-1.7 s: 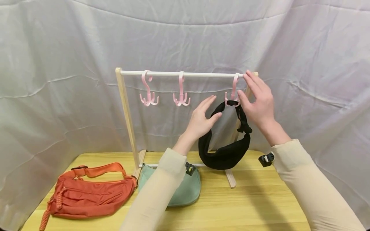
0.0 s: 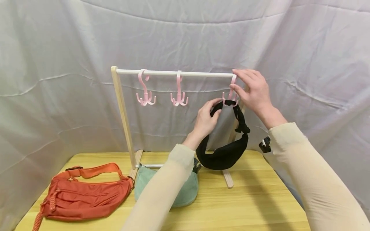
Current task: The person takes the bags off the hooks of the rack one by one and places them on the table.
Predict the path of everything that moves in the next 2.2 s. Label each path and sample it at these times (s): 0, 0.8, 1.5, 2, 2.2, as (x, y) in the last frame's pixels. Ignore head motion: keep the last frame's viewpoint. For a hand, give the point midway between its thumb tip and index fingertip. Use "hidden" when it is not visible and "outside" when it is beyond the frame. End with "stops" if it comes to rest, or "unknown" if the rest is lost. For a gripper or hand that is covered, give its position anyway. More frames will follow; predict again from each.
left hand: (222, 104) (223, 104) (221, 101) (221, 98) (222, 97)

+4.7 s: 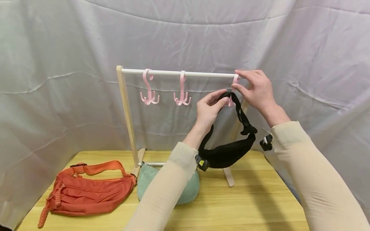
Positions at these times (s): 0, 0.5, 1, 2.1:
black crescent shoulder bag: (225, 155) (220, 159) (215, 162) (207, 163)
left hand: (228, 95) (224, 97) (221, 99) (212, 102)
right hand: (236, 79) (236, 77) (237, 77) (247, 101)

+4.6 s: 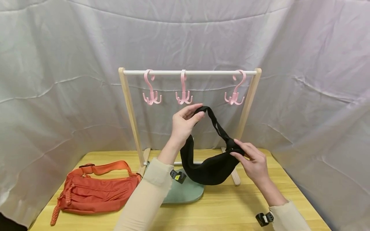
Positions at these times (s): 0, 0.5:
left hand: (204, 109) (199, 115)

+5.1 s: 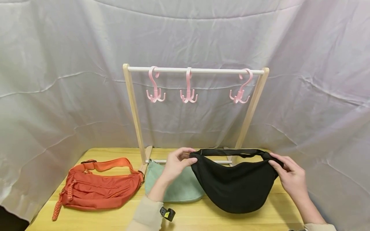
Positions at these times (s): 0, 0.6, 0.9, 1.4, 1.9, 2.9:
black crescent shoulder bag: (235, 185) (246, 192) (251, 196) (259, 202) (268, 205) (275, 202)
left hand: (197, 156) (208, 163) (213, 167) (221, 175) (228, 180) (235, 179)
right hand: (272, 158) (279, 165) (281, 168) (287, 172) (290, 177) (291, 175)

